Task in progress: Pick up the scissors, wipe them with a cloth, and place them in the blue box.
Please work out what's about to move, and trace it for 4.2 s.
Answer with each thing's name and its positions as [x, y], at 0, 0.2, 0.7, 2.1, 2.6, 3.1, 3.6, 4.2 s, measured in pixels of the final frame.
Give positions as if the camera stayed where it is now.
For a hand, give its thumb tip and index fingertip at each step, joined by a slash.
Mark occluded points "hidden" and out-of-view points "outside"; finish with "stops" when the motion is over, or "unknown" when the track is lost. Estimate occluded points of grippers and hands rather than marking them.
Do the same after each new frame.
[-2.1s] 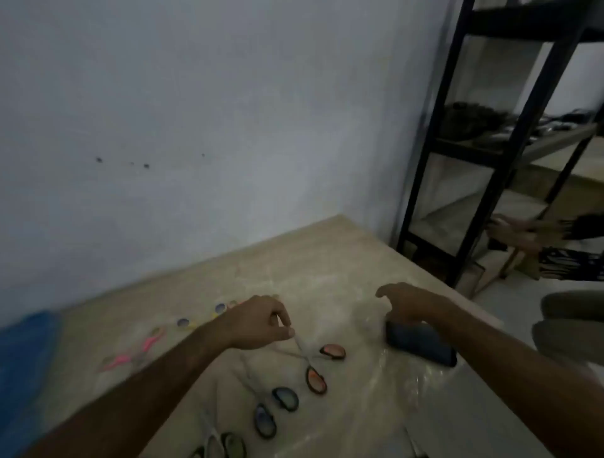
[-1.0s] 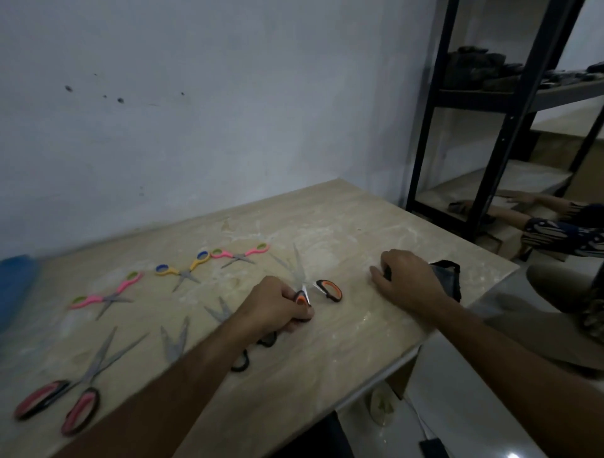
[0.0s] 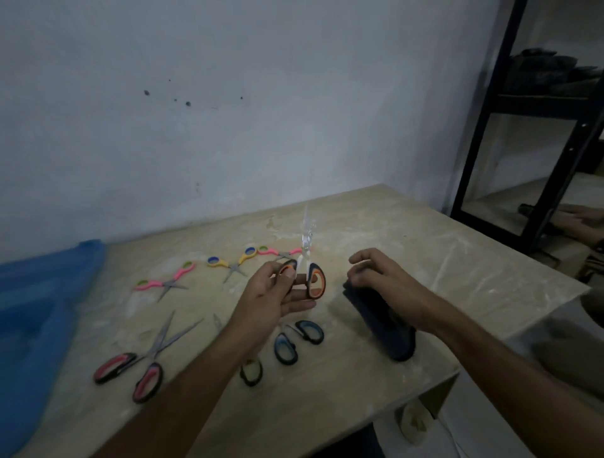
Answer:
orange and black scissors: [305, 258] [278, 270] [270, 276] [270, 283] [268, 283] [266, 280] [265, 286] [261, 290]
dark grey cloth: [380, 319] [360, 330] [320, 309] [299, 308] [317, 279] [309, 283] [287, 292] [276, 293]
left hand: [290, 269]/[298, 267] [262, 283]/[270, 284] [251, 287]/[260, 287] [244, 288]/[250, 296] stops
right hand: [348, 277]/[348, 268] [349, 319]/[338, 302] [313, 275]/[298, 271] [281, 280]/[291, 278] [305, 244]/[314, 252] [299, 256]/[299, 257] [281, 287]/[282, 285] [266, 289]/[279, 290]

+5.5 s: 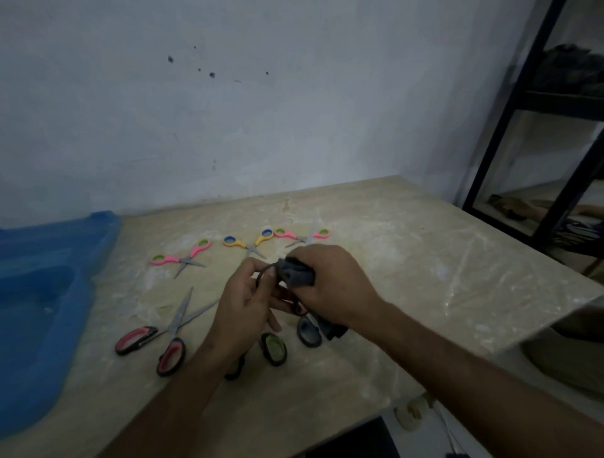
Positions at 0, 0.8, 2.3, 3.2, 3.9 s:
orange and black scissors: [279, 280] [293, 263] [284, 235] [261, 243] [267, 258]
dark grey cloth: [304, 283] [326, 249] [342, 287] [344, 267] [286, 285]
left hand: [274, 268]/[280, 275] [266, 266]/[273, 271] [253, 238]/[270, 242] [238, 230]/[244, 228] [243, 251]/[250, 249]
right hand: [286, 272]/[298, 282] [310, 239]/[309, 237] [304, 254]/[307, 266] [326, 246]/[326, 233] [285, 289]/[268, 267]

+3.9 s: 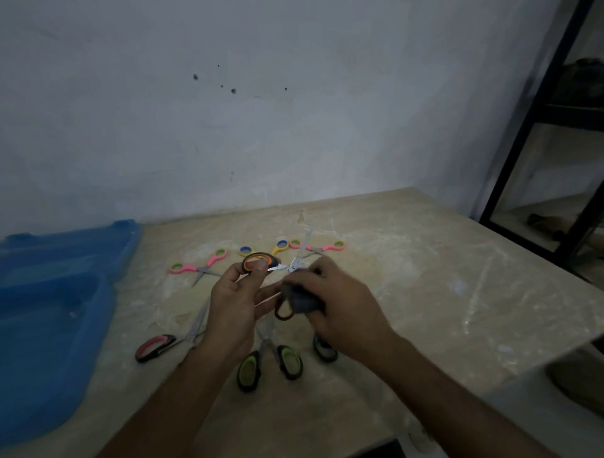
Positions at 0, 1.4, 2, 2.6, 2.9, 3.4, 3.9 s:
orange and black scissors: [285, 270] [274, 272] [275, 277] [291, 282] [277, 284] [289, 285] [279, 243]
dark grey cloth: [304, 298] [295, 277] [293, 279] [331, 251] [289, 285] [309, 272] [320, 316]
left hand: [262, 263]/[268, 261] [253, 263]/[259, 260] [257, 262]/[264, 258] [262, 266]/[270, 263] [262, 267]/[272, 264] [261, 267]/[270, 265] [253, 241]/[261, 240]
right hand: [302, 302]/[286, 280] [299, 300]/[288, 268] [299, 286]/[284, 263] [338, 245]/[329, 228] [295, 296]/[284, 271] [317, 277]/[306, 255] [283, 277]/[285, 279]

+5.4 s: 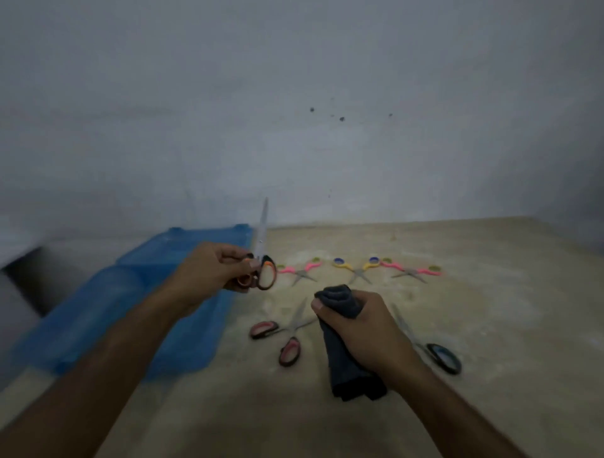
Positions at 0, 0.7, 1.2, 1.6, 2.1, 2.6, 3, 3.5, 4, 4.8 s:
orange and black scissors: [259, 250] [194, 328] [196, 335] stops
dark grey cloth: [346, 345] [336, 360] [493, 357] [499, 389] [481, 369] [428, 350] [373, 308] [373, 305] [376, 287] [405, 275]
blue and black scissors: [422, 348] [422, 348] [422, 348] [423, 348] [427, 294] [358, 286] [354, 300] stops
left hand: [255, 267]/[257, 267] [196, 340]/[175, 345] [333, 304]/[316, 309] [435, 370]/[407, 352] [412, 306]/[410, 309] [331, 291]/[345, 294] [334, 301]/[348, 305] [330, 304]/[344, 310] [332, 301]/[345, 306] [328, 301]/[340, 309]
right hand: [319, 300]/[317, 304] [303, 320]/[303, 321] [443, 319]/[458, 323] [453, 350]/[469, 359] [452, 327]/[480, 347] [396, 311]/[413, 300] [366, 315]/[357, 291] [370, 314]/[358, 287] [370, 299]/[364, 270] [401, 283]/[393, 258]

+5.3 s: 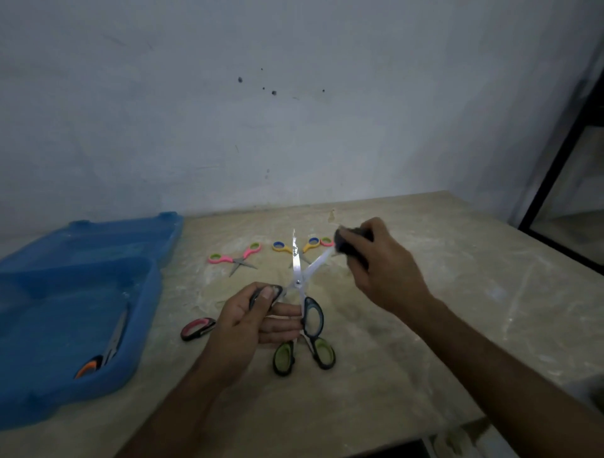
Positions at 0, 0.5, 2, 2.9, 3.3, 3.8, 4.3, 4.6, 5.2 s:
dark grey cloth: [352, 246] [336, 242] [306, 324] [335, 242] [338, 322] [315, 266] [297, 282] [290, 294] [354, 324]
blue and black scissors: [298, 285] [292, 283] [279, 271] [284, 276] [285, 270] [289, 275] [282, 274] [280, 278] [300, 248]
left hand: [271, 288]/[285, 297] [265, 287]/[279, 293] [255, 279]/[271, 283] [258, 282]/[273, 287] [255, 280]/[276, 282] [257, 278]/[280, 272] [253, 276]/[274, 273] [248, 279]/[271, 278] [281, 264]/[269, 222]
right hand: [349, 254]/[341, 229] [331, 250]/[323, 225] [309, 336]/[286, 319] [325, 238]/[324, 222] [291, 291]/[319, 299] [290, 253]/[302, 244] [290, 294]/[278, 271] [284, 309]/[270, 289] [309, 274]/[316, 292]

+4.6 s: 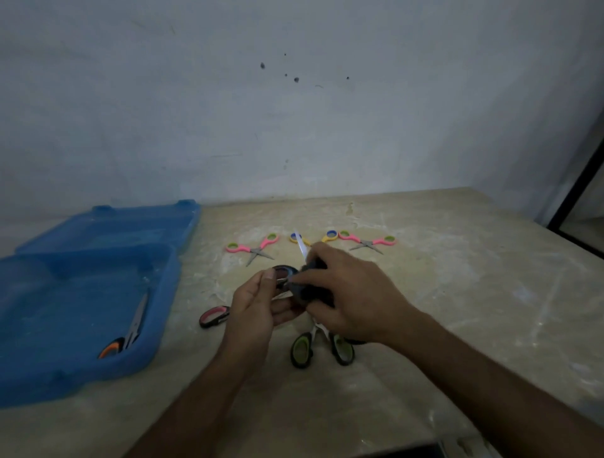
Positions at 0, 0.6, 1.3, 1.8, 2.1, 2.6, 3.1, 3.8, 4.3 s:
dark grey cloth: [311, 287] [379, 321] [381, 290] [323, 283] [327, 264] [365, 262] [369, 259] [326, 253] [307, 266]
blue and black scissors: [300, 270] [324, 240] [305, 257] [302, 267] [302, 263] [301, 262] [297, 260] [304, 269] [290, 279]
left hand: [268, 270]/[291, 270] [304, 257]/[292, 213] [283, 250]/[287, 243] [281, 265]/[292, 260] [274, 262]/[283, 254] [272, 263]/[281, 255] [268, 262]/[277, 255] [276, 267]/[283, 258] [279, 271]/[285, 258]
right hand: [306, 303]/[291, 281] [332, 268]/[339, 286] [357, 275]/[361, 243] [316, 293]/[302, 268] [323, 278]/[314, 253] [358, 258]/[354, 236] [355, 254]/[354, 232] [324, 262]/[317, 239] [312, 281]/[295, 256]

